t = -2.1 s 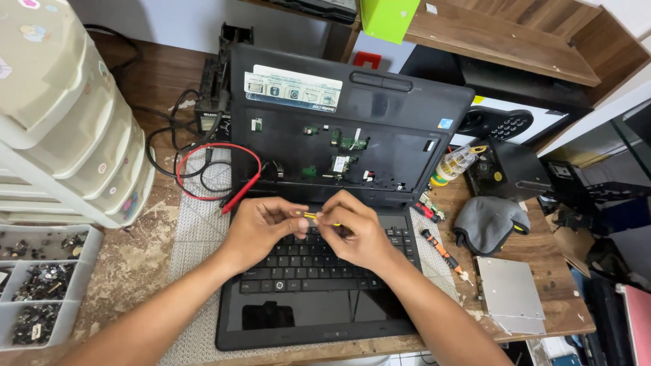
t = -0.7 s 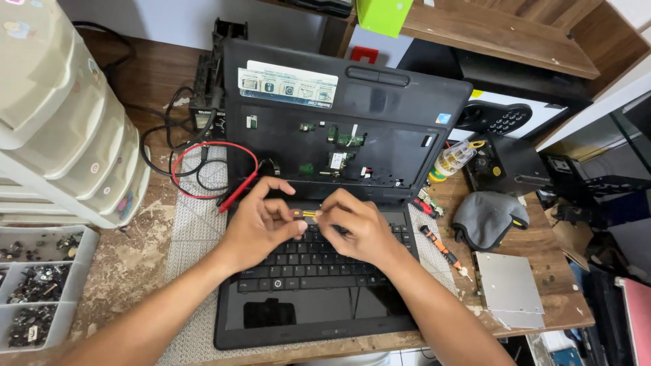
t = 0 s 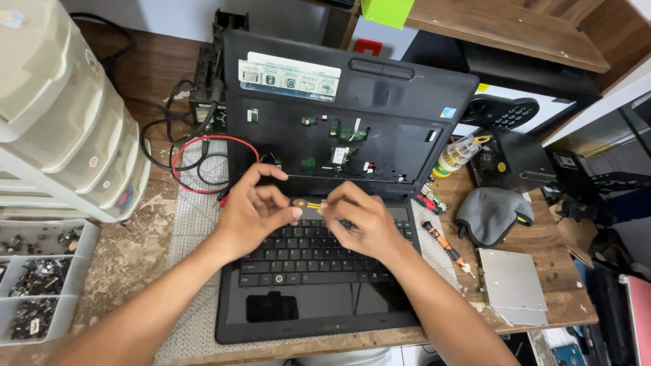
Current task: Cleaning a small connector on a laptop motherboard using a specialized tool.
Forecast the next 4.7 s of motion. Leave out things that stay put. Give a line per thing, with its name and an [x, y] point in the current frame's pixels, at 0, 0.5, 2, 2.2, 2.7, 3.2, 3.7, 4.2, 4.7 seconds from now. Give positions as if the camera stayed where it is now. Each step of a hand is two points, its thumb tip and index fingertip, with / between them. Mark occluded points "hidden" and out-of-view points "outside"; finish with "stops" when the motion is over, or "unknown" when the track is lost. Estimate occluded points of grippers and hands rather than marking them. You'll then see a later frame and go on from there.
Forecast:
left hand: [298, 215]/[286, 178] [301, 221]/[289, 184] [302, 218]/[297, 180] [296, 212]/[292, 177] [301, 206]/[301, 189] [294, 203]/[294, 197] stops
right hand: [326, 209]/[330, 223] [325, 206]/[328, 224] [332, 200]/[333, 212] [329, 196]/[329, 206] [320, 203]/[322, 211] [315, 214]/[319, 216] [312, 210]/[316, 213] stops

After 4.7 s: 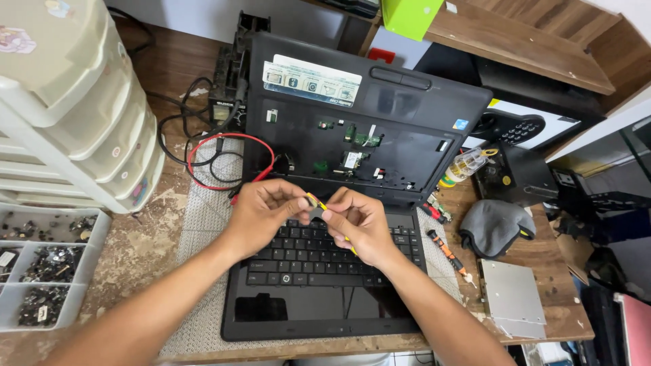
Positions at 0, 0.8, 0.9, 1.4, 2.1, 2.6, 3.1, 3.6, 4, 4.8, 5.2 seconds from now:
small yellow-handled brush: [327, 210] [319, 213] [321, 212] [329, 206] [310, 225] [317, 219] [307, 222] [306, 225] [306, 228] [321, 224] [310, 223]
small black keycap: [310, 201] [303, 203] [305, 202] [283, 216] [287, 213] [290, 213] [282, 215] [281, 217] [280, 221] [281, 225] [286, 218]
left hand: [310, 201]/[310, 198] [313, 201]/[313, 192] [312, 202]/[314, 192] [297, 191]/[309, 184] [246, 165]/[301, 167] [242, 167]/[299, 167] [257, 174]/[311, 175] [254, 173]/[312, 174] [259, 177]/[306, 178] [257, 175]/[312, 182] [257, 175]/[320, 181]
right hand: [324, 211]/[329, 216] [317, 214]/[322, 217] [317, 213]/[322, 216] [324, 205]/[329, 209] [309, 226]/[311, 236] [319, 216]/[318, 227] [312, 223]/[313, 234] [309, 224]/[310, 237] [311, 229]/[315, 242] [321, 224]/[323, 233] [314, 225]/[314, 236]

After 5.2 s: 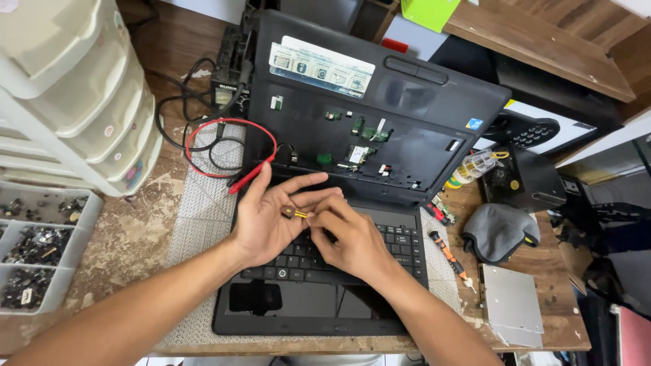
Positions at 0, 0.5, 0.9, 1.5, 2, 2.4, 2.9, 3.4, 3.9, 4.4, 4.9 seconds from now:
small yellow-handled brush: [312, 219] [317, 210] [308, 216] [316, 211] [311, 213] [323, 204] [313, 213] [325, 203] [313, 210] [323, 202] [314, 207]
left hand: [259, 165]/[325, 175] [256, 162]/[319, 166] [256, 165]/[316, 167] [253, 161]/[312, 162] [260, 165]/[320, 169] [252, 163]/[315, 165] [259, 165]/[320, 168] [251, 160]/[311, 161] [255, 163]/[314, 164] [251, 161]/[309, 163] [259, 164]/[317, 166]
right hand: [315, 220]/[315, 232] [318, 212]/[320, 226] [309, 217]/[310, 229] [317, 210]/[315, 223] [313, 213]/[315, 227] [327, 205]/[324, 218] [313, 213]/[316, 227] [329, 206]/[326, 217] [315, 212]/[315, 226] [327, 207]/[328, 221] [315, 211]/[317, 223]

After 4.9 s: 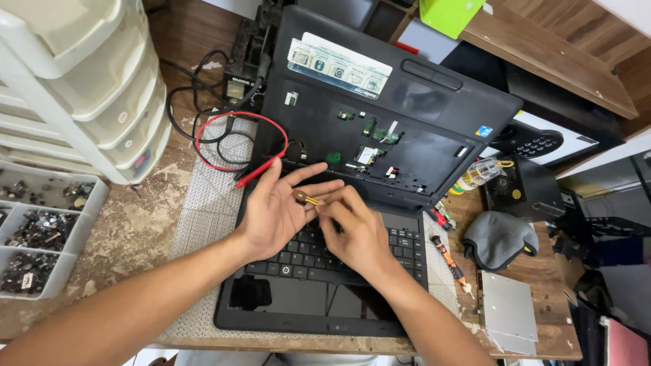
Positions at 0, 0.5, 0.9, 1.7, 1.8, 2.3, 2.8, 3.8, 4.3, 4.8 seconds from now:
small yellow-handled brush: [323, 205] [335, 204] [324, 213] [329, 210] [327, 210] [332, 202] [345, 200] [344, 217] [343, 213] [347, 219]
small black keycap: [299, 197] [305, 203] [302, 204] [303, 203] [304, 203] [307, 200] [282, 190] [309, 202] hidden hidden
left hand: [271, 160]/[327, 164] [265, 157]/[322, 162] [264, 155]/[322, 158] [266, 157]/[319, 160] [270, 161]/[320, 162] [268, 156]/[318, 162] [271, 162]/[294, 159] [307, 194]/[313, 186] [275, 189]/[273, 190] [285, 211]/[287, 209]
right hand: [324, 209]/[326, 221] [334, 203]/[335, 218] [323, 211]/[324, 222] [328, 209]/[331, 220] [325, 208]/[329, 218] [336, 205]/[337, 220] [342, 200]/[346, 205] [312, 219]/[315, 224] [296, 216]/[297, 216] [297, 210]/[296, 210]

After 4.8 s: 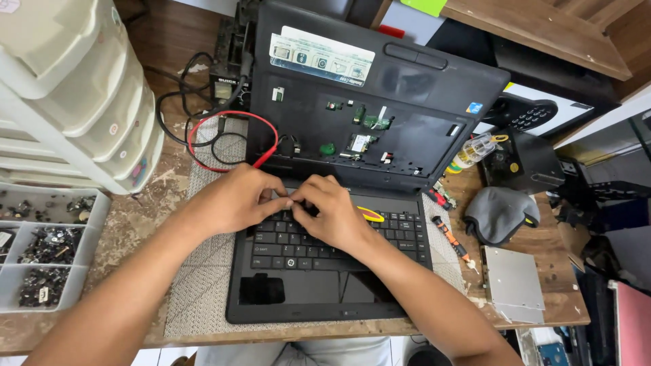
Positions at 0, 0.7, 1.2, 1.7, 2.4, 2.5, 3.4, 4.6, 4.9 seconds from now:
left hand: [282, 205]/[284, 203] [281, 199]/[284, 203] [269, 207]/[277, 201] [266, 210]/[275, 201] [267, 211]/[276, 200] [273, 212]/[280, 204] [278, 197]/[276, 207] [269, 208]/[278, 198] [269, 208]/[278, 200]
right hand: [294, 203]/[293, 203] [295, 205]/[291, 201] [296, 209]/[295, 215] [298, 210]/[290, 206] [295, 205]/[287, 200] [298, 197]/[285, 193] [294, 203]/[288, 196] [306, 209]/[293, 214] [304, 207]/[291, 212]

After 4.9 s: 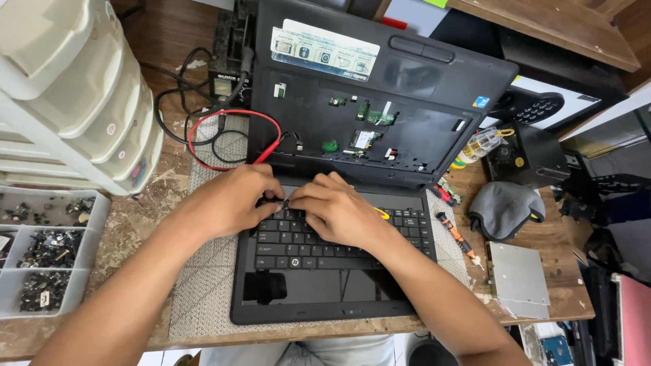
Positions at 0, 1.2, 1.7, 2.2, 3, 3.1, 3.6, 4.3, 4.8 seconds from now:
small yellow-handled brush: [348, 203] [340, 197] [339, 198] [346, 201] [336, 199] [332, 199] [317, 198] [321, 185] [317, 191]
left hand: [272, 207]/[280, 198] [275, 210]/[274, 203] [269, 213]/[268, 210] [270, 208]/[265, 211] [257, 204]/[252, 215] [253, 203]/[245, 216] [250, 219]/[261, 226] stops
right hand: [307, 205]/[294, 211] [316, 212]/[295, 213] [315, 216]/[296, 217] [313, 218]/[295, 215] [320, 201]/[325, 196] [322, 202]/[325, 201] [290, 203]/[292, 210] [299, 189]/[298, 193] [297, 196]/[295, 202]

